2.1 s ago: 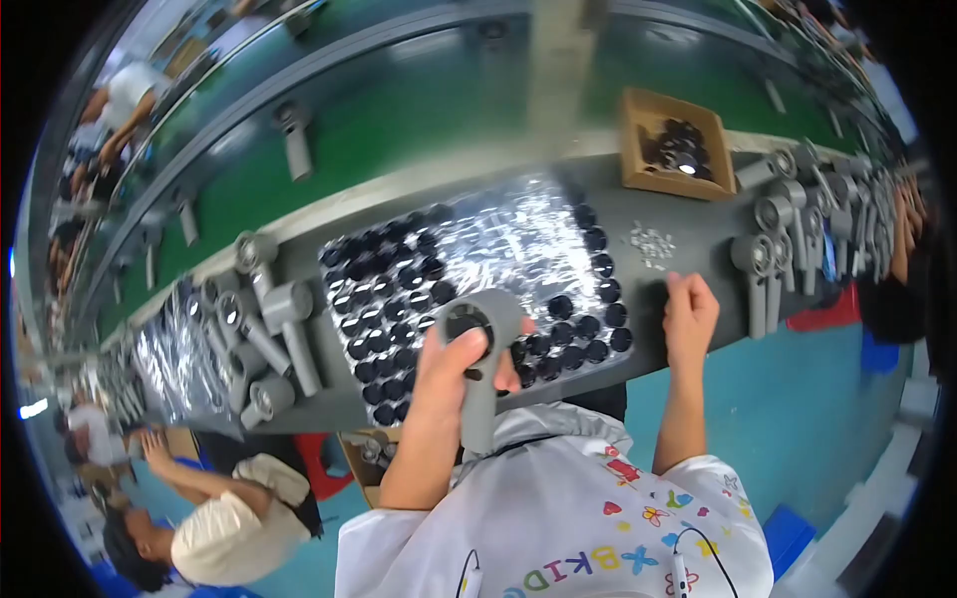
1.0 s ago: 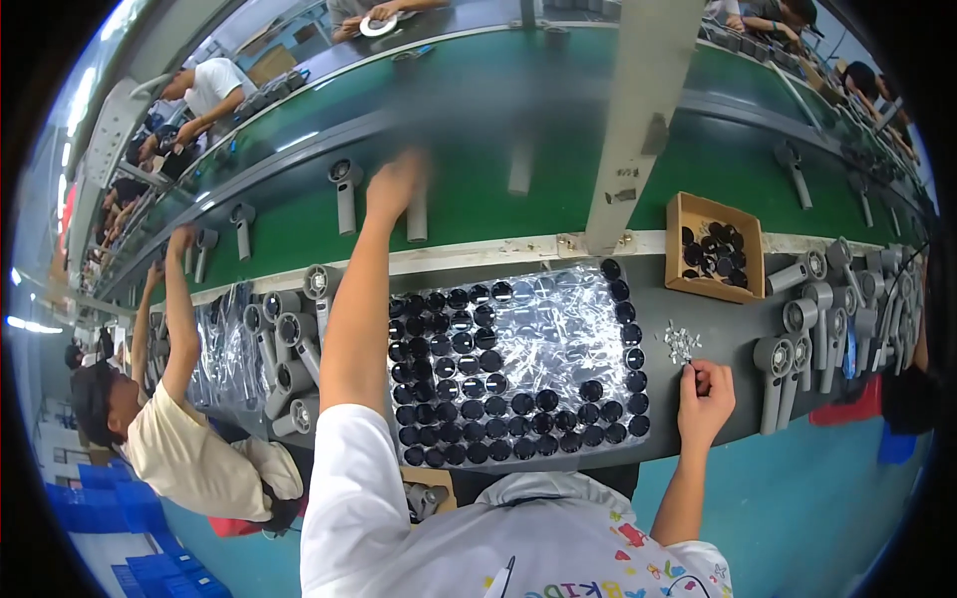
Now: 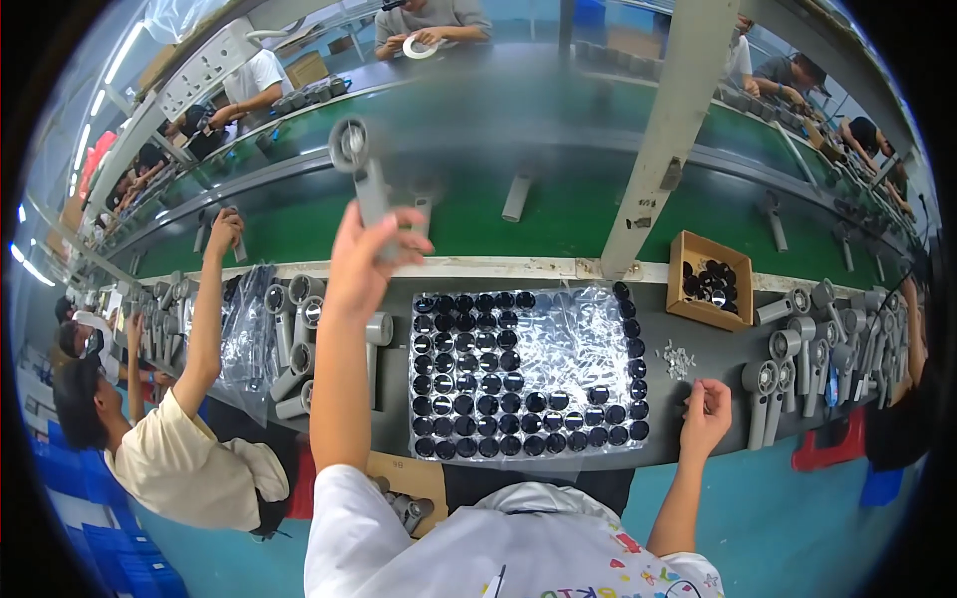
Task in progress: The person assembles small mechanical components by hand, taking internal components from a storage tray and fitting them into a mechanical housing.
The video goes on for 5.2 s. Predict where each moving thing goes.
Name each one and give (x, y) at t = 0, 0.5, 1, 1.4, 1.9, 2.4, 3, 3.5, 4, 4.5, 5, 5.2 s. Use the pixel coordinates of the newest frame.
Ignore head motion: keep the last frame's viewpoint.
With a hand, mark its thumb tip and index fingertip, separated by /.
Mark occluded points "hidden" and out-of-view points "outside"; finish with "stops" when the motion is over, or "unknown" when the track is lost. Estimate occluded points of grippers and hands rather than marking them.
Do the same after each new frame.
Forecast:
gray handheld fan housing: (362, 172) (540, 369) (535, 378) (520, 387) (514, 397) (512, 396) (511, 396) (503, 401) (530, 412) stops
round black cap: (558, 401) (558, 401) (558, 401) (558, 401) (568, 390) (565, 390) (573, 399) (555, 396) (550, 378) (544, 380) (537, 384) (537, 388)
left hand: (392, 214)/(390, 198) (552, 397)/(533, 349) (548, 411)/(521, 360) (529, 411)/(513, 378) (519, 408)/(508, 378) (518, 406)/(506, 378) (518, 407)/(508, 378) (511, 413)/(497, 382) (536, 418)/(523, 381) stops
right hand: (700, 384)/(702, 383) (580, 387)/(577, 369) (561, 393)/(548, 368) (550, 441)/(520, 403) (573, 411)/(567, 406) (569, 410)/(569, 405) (578, 410)/(577, 397) (566, 400)/(564, 391) (558, 386)/(553, 362) (552, 391)/(546, 368) (550, 401)/(544, 383) (553, 404)/(542, 390)

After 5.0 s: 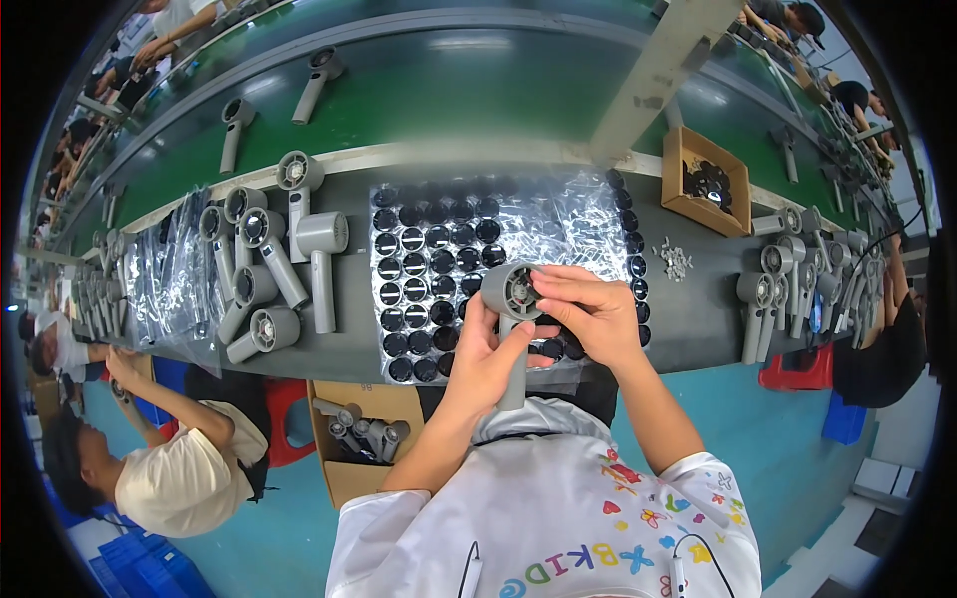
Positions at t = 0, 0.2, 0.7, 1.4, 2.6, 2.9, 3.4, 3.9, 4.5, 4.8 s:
gray handheld fan housing: (511, 314) (511, 315) (517, 313) (544, 324) (522, 340) (532, 339) (560, 374) (567, 356) (557, 353) (548, 348)
round black cap: (529, 284) (530, 289) (535, 289) (553, 343) (531, 328) (549, 327) hidden hidden (578, 338) (565, 331)
left hand: (526, 321)/(511, 281) (529, 323)/(512, 283) (533, 323)/(515, 283) (545, 344)/(520, 287) (524, 317)/(519, 295) (500, 292)/(528, 285) (559, 338)/(568, 320) (572, 349)/(564, 316) (530, 292)/(567, 298) (512, 287)/(552, 292)
right hand: (546, 304)/(538, 283) (549, 307)/(537, 290) (555, 314)/(535, 298) (559, 342)/(548, 272) (556, 344)/(554, 297) (617, 280)/(595, 268) (636, 260)/(575, 264) (640, 270)/(552, 287) (618, 239)/(543, 259) (652, 238)/(582, 243)

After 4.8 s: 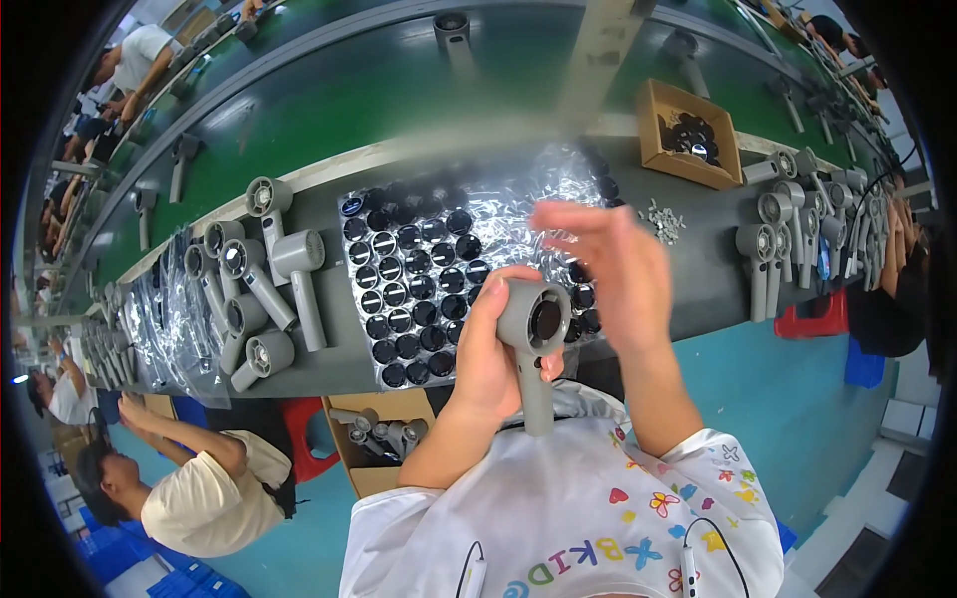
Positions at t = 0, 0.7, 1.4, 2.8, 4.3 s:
gray handheld fan housing: (534, 338) (480, 326) (392, 63) (186, 161) (186, 161)
gray handheld fan housing: (455, 42) (455, 42) (455, 42) (356, 66) (475, 290)
round black cap: (547, 318) (494, 313) (391, 35) (182, 142) (182, 142)
left hand: (487, 279)/(531, 277) (455, 331)/(447, 258) (364, 63)/(357, 73) (377, 80)/(373, 91) (513, 325)/(475, 270)
right hand: (626, 206)/(552, 222) (704, 221)/(667, 215) (675, 246)/(681, 252) (690, 246)/(688, 242) (521, 300)/(507, 289)

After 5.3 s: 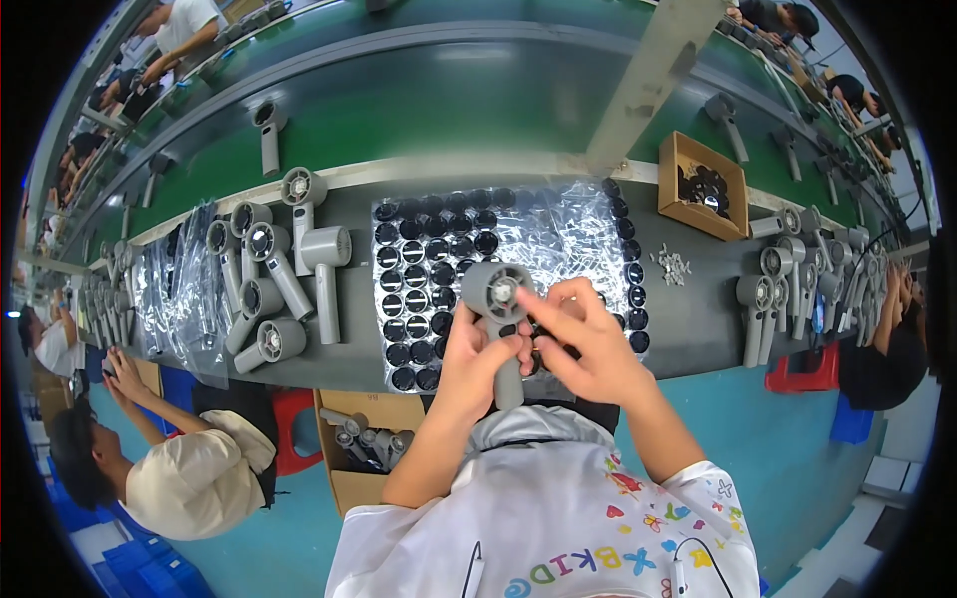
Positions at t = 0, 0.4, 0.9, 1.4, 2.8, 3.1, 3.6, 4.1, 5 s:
gray handheld fan housing: (499, 314) (475, 303) (477, 299) (513, 317) (522, 330) (520, 331) (523, 334) (531, 350) (554, 365)
round black cap: hidden (596, 308) (628, 275) (578, 285) (535, 301) (535, 308) (542, 312) (546, 332) (572, 349)
left hand: (517, 339)/(499, 289) (492, 314)/(477, 282) (491, 311)/(476, 280) (531, 334)/(511, 288) (540, 341)/(528, 307) (541, 345)/(527, 310) (545, 349)/(529, 311) (501, 316)/(535, 305) (541, 314)/(557, 310)
right hand: (548, 337)/(522, 301) (585, 313)/(589, 303) (625, 282)/(628, 285) (580, 283)/(572, 262) (550, 324)/(538, 299) (552, 335)/(538, 311) (561, 340)/(546, 317) (574, 348)/(558, 336) (608, 267)/(562, 252)

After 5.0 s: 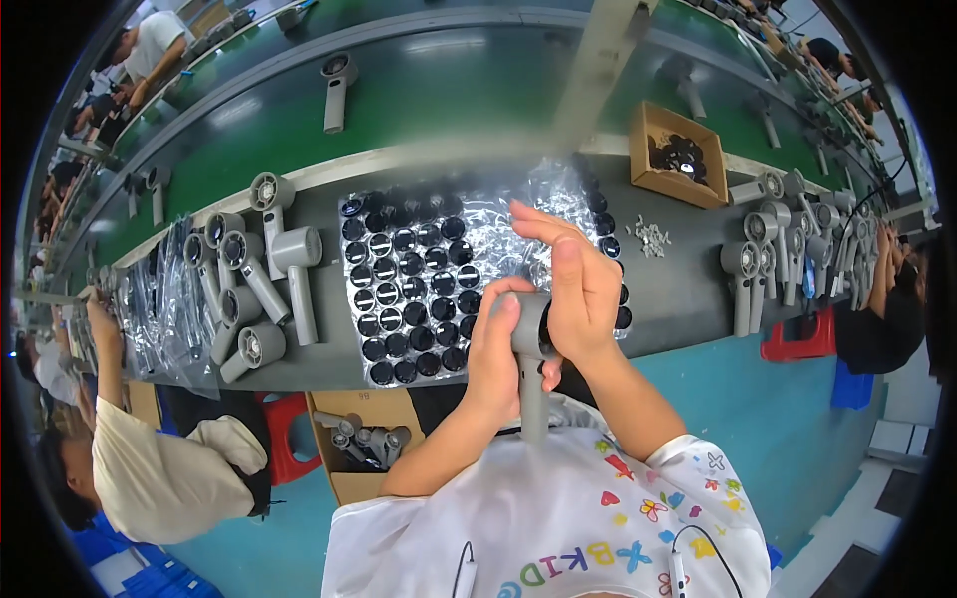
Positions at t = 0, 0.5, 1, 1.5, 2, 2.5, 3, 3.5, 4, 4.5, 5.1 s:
gray handheld fan housing: (531, 347) (536, 358) (513, 337) (543, 330) (533, 333) (529, 345) (530, 348) (529, 347) (533, 359) (516, 310) (472, 83)
round black cap: (549, 329) (536, 325) (524, 321) (545, 316) (547, 326) (544, 352) (554, 364) (546, 360) (532, 340) (520, 322) hidden
left hand: (509, 295)/(528, 290) (527, 327)/(532, 306) (480, 294)/(497, 286) (492, 277)/(532, 274) (501, 283)/(527, 284) (511, 308)/(532, 298) (530, 327)/(536, 301) (532, 308)/(548, 304) (544, 336)/(554, 328) (507, 341)/(511, 262) (465, 76)/(462, 87)
right hand: (570, 239)/(523, 229) (578, 243)/(528, 250) (699, 208)/(626, 198) (547, 242)/(509, 233) (541, 342)/(511, 261) (528, 379)/(508, 276) (547, 369)/(519, 269) (536, 390)/(521, 253) (549, 397)/(520, 287) (597, 294)/(596, 247) (641, 235)/(645, 235)

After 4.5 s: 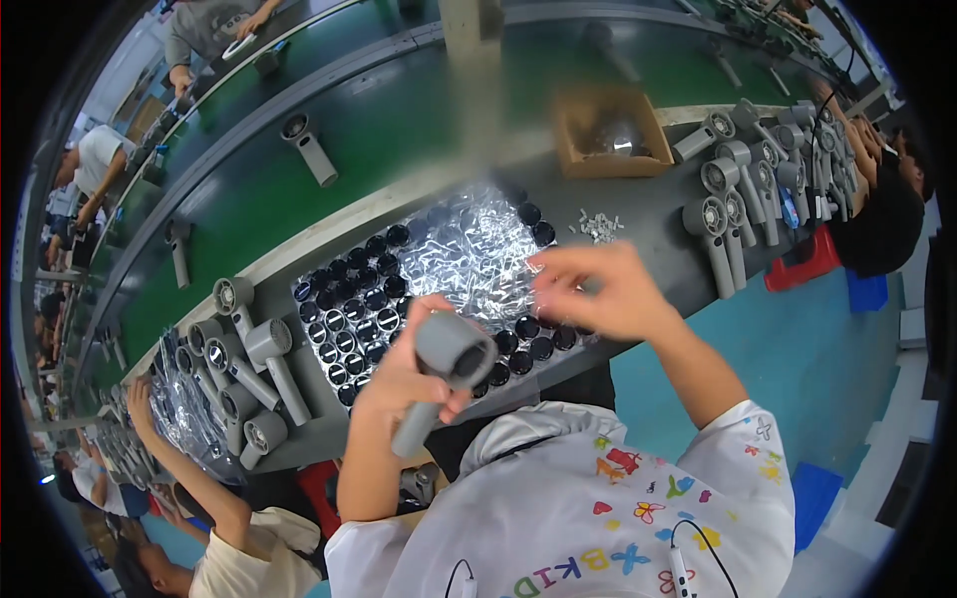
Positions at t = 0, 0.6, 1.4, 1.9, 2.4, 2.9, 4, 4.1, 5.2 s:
gray handheld fan housing: (446, 366) (339, 156) (240, 196) stops
gray handheld fan housing: (308, 147) (308, 147) (241, 185) (174, 357) (358, 357) (346, 364) (381, 349) (380, 349) (383, 363)
round black cap: hidden hidden hidden hidden hidden hidden hidden (487, 347) (502, 294)
left hand: (456, 389)/(450, 304) (366, 125)/(371, 133) (276, 181)/(264, 199) (315, 268)/(324, 248) (448, 334)/(395, 280) (442, 342)/(383, 289) (423, 339)/(393, 311) (422, 339)/(392, 310) (420, 351)/(404, 317)
right hand: (545, 310)/(533, 262) (588, 225)/(594, 223) (597, 247)/(591, 242) (585, 263)/(581, 257) (490, 305)/(467, 301) (461, 314)/(413, 285) (505, 342)/(500, 331) (498, 359)/(496, 348) (525, 276)/(486, 275)

